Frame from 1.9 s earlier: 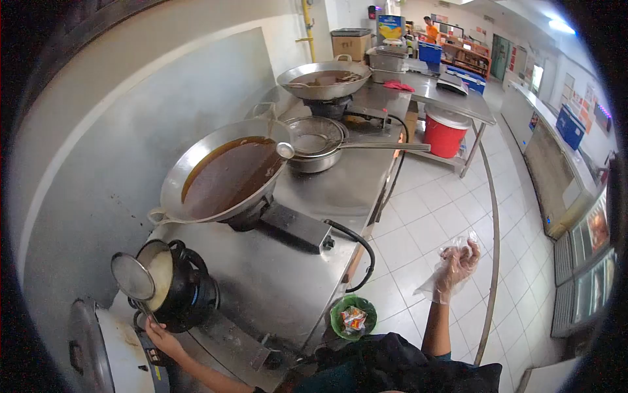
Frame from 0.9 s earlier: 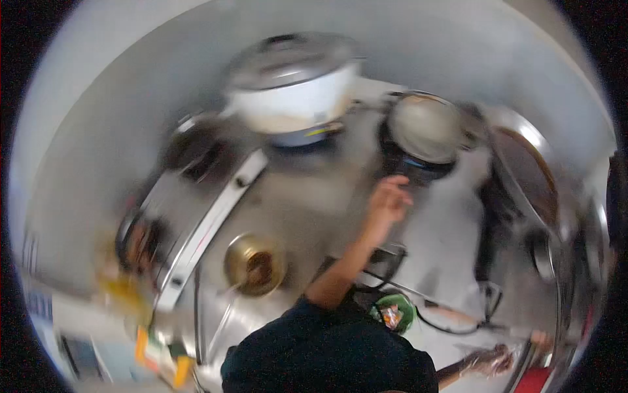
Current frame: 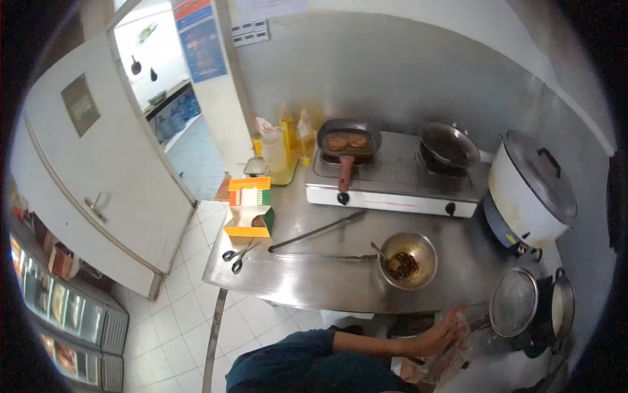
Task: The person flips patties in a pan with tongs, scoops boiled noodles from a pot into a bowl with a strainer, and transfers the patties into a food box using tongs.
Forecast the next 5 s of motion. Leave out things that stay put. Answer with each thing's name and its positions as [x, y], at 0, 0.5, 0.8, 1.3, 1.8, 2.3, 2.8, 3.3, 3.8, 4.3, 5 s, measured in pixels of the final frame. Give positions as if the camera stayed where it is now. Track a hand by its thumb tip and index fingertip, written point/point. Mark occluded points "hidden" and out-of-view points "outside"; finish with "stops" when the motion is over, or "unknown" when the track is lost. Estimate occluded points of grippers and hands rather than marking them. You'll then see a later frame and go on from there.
wire mesh strainer: [513, 303] [517, 265] [531, 283] [531, 317] [532, 321] [532, 323] [521, 325] [523, 321] [463, 201] [529, 222] [565, 298]
steel mixing bowl: [407, 260] [407, 260] [407, 260] [407, 260] [407, 260] [407, 260] [407, 260] [407, 260] [412, 261] [447, 276] [475, 280]
left hand: [458, 323]/[465, 308] [415, 298]/[424, 285] [314, 263]/[320, 245] [301, 264]/[300, 229] [304, 259]/[301, 233] [312, 253]/[309, 230] [422, 338]/[433, 334] [476, 353]/[471, 362] [430, 237]/[430, 245] [502, 229]/[503, 233] [570, 279]/[570, 277]
right hand: [467, 339]/[458, 326] [450, 304]/[449, 296] [466, 309]/[470, 302] [469, 326]/[475, 321] [468, 333]/[470, 328] [465, 336]/[472, 330] [436, 347]/[440, 338] [452, 364]/[451, 362] [413, 286]/[405, 289] [457, 295]/[456, 301] [465, 300]/[460, 297]

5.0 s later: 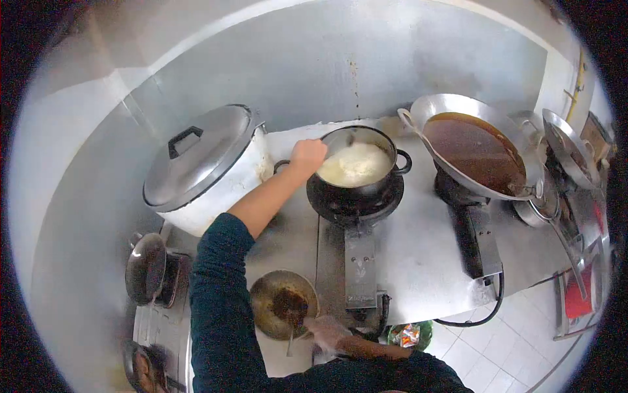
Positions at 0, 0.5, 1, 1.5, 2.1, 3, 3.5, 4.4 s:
wire mesh strainer: [343, 149] [359, 159] [344, 144] [340, 147] [364, 161] [340, 163] [368, 159] [343, 151]
boiled yellow noodles: [355, 165] [363, 165] [359, 177] [359, 177] [359, 177] [362, 170] [375, 158] [358, 149]
left hand: [318, 153]/[316, 152] [323, 159]/[320, 157] [299, 156]/[298, 150] [300, 158]/[300, 154] [328, 157]/[325, 157] [319, 168]/[313, 170] [329, 166]/[327, 164] [314, 179]/[312, 186]
right hand: [303, 326]/[301, 326] [302, 324]/[308, 320] [359, 331]/[361, 324] [365, 316]/[359, 319] [350, 323]/[340, 328] [350, 323]/[343, 329] [345, 326]/[338, 333] [336, 333]/[331, 341]

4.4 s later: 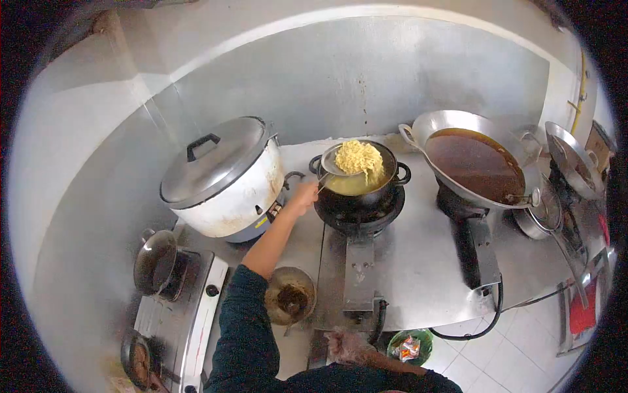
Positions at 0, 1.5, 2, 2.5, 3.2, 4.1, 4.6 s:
wire mesh strainer: [346, 161] [331, 144] [333, 139] [331, 125] [291, 104] [335, 215] [323, 236]
steel mixing bowl: [290, 296] [289, 291] [284, 295] [300, 283] [349, 228] [356, 238] [358, 206]
boiled yellow noodles: [358, 158] [336, 147] [339, 142] [333, 131] [278, 134] [351, 245] [352, 223]
left hand: [319, 185]/[317, 192] [307, 173]/[304, 180] [305, 165]/[303, 170] [296, 153]/[290, 159] [226, 137]/[214, 153] [279, 247]/[267, 248] [276, 232]/[274, 231]
right hand: [333, 333]/[328, 341] [297, 317]/[302, 310] [301, 307]/[300, 307] [319, 299]/[329, 289] [382, 241]/[388, 239] [388, 253]/[394, 249] [409, 215]/[409, 210]

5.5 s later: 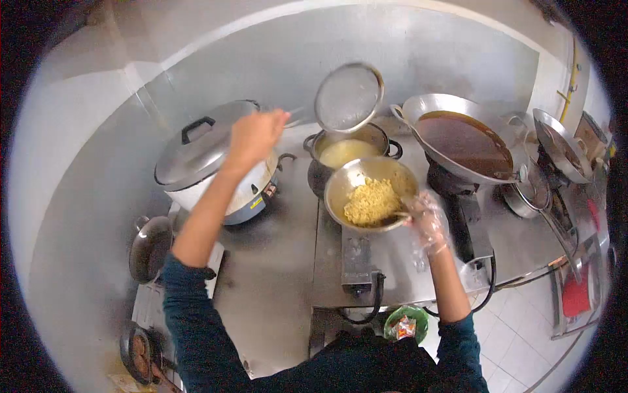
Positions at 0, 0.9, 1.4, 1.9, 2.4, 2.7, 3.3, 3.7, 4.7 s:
wire mesh strainer: [348, 97] [362, 151] [360, 143] [347, 138] [336, 117] [335, 118] [338, 129] [337, 130] [388, 192]
steel mixing bowl: [371, 194] [417, 243] [406, 238] [407, 236] [406, 227] [405, 223] [404, 219] stops
boiled yellow noodles: [371, 201] [416, 247] [403, 241] [403, 240] [401, 234] [401, 230] [401, 227] [401, 228] [398, 223]
left hand: [286, 116]/[276, 124] [326, 160]/[324, 159] [329, 153]/[325, 158] [320, 158]/[317, 169] [307, 142]/[304, 154] [305, 144]/[301, 152] [308, 153]/[306, 165] [308, 157]/[304, 166] [317, 193]/[299, 200]
right hand: [410, 200]/[413, 195] [444, 261]/[449, 259] [437, 255]/[441, 256] [435, 253]/[441, 253] [434, 247]/[441, 243] [438, 241]/[443, 235] [436, 237]/[443, 231] [437, 237]/[443, 232] [436, 225]/[439, 222]

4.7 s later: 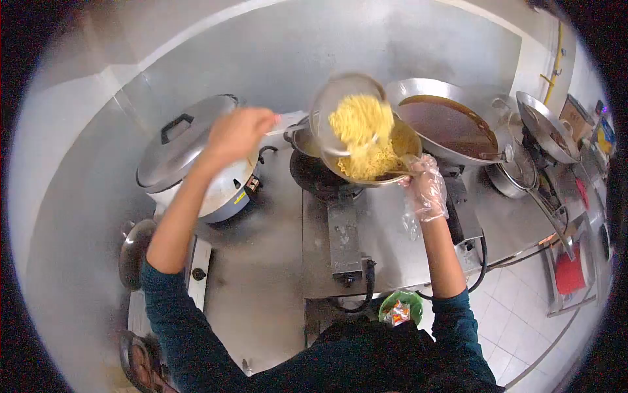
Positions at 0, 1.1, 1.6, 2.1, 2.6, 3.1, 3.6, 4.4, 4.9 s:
wire mesh strainer: [350, 113] [336, 118] [313, 105] [331, 114] [321, 96] [321, 101] [332, 114] [314, 77] [313, 38]
steel mixing bowl: [378, 152] [383, 148] [398, 174] [401, 180] [398, 171] [395, 164] [397, 171] [394, 164] [391, 150]
boiled yellow noodles: [370, 160] [383, 149] [397, 176] [397, 183] [394, 176] [392, 170] [393, 176] [390, 171] [390, 161]
left hand: [277, 117]/[261, 127] [310, 115]/[309, 115] [288, 105]/[287, 106] [302, 122]/[300, 122] [290, 113]/[285, 120] [295, 104]/[291, 107] [306, 119]/[304, 121] [284, 97]/[280, 108] [265, 59]/[255, 68]
right hand: [411, 157]/[414, 156] [415, 175]/[424, 169] [424, 200]/[430, 196] [426, 207]/[435, 201] [428, 194]/[432, 194] [429, 182]/[431, 186] [426, 192]/[428, 192] [425, 183]/[428, 183] [427, 163]/[429, 161]

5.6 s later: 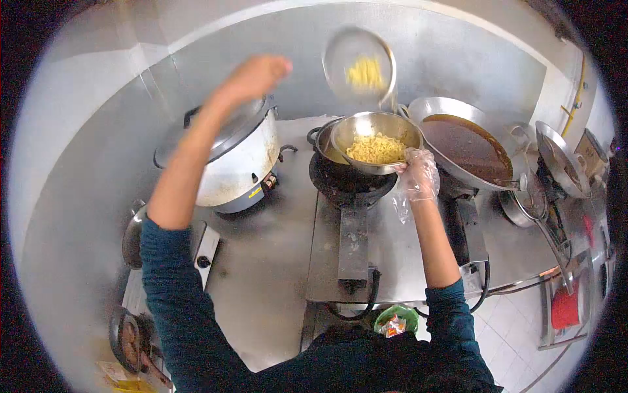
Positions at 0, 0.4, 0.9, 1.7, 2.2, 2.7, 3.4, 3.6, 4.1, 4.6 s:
wire mesh strainer: [359, 66] [370, 102] [330, 115] [350, 115] [341, 108] [390, 122] [329, 116] [330, 116] [347, 217] [335, 217]
steel mixing bowl: [377, 142] [376, 145] [400, 160] [410, 176] [406, 170] [402, 166] [349, 189] [314, 217] [279, 252] [273, 254]
boiled yellow noodles: [376, 149] [374, 150] [397, 168] [405, 182] [401, 176] [400, 173] [350, 195] [315, 223] [283, 253] [275, 258]
left hand: [282, 70]/[283, 65] [297, 107]/[296, 105] [310, 113]/[308, 114] [322, 119]/[319, 121] [306, 120]/[306, 125] [331, 160]/[331, 160] [297, 153]/[301, 158] [307, 145]/[312, 150] [331, 264]/[327, 263] [340, 266]/[323, 253]
right hand: [409, 150]/[414, 150] [410, 152]/[412, 150] [438, 178]/[440, 176] [445, 197]/[445, 199] [441, 192]/[443, 190] [433, 182]/[437, 180] [387, 198]/[391, 195] [343, 223]/[349, 222] [298, 268]/[302, 265] [297, 291]/[293, 296]

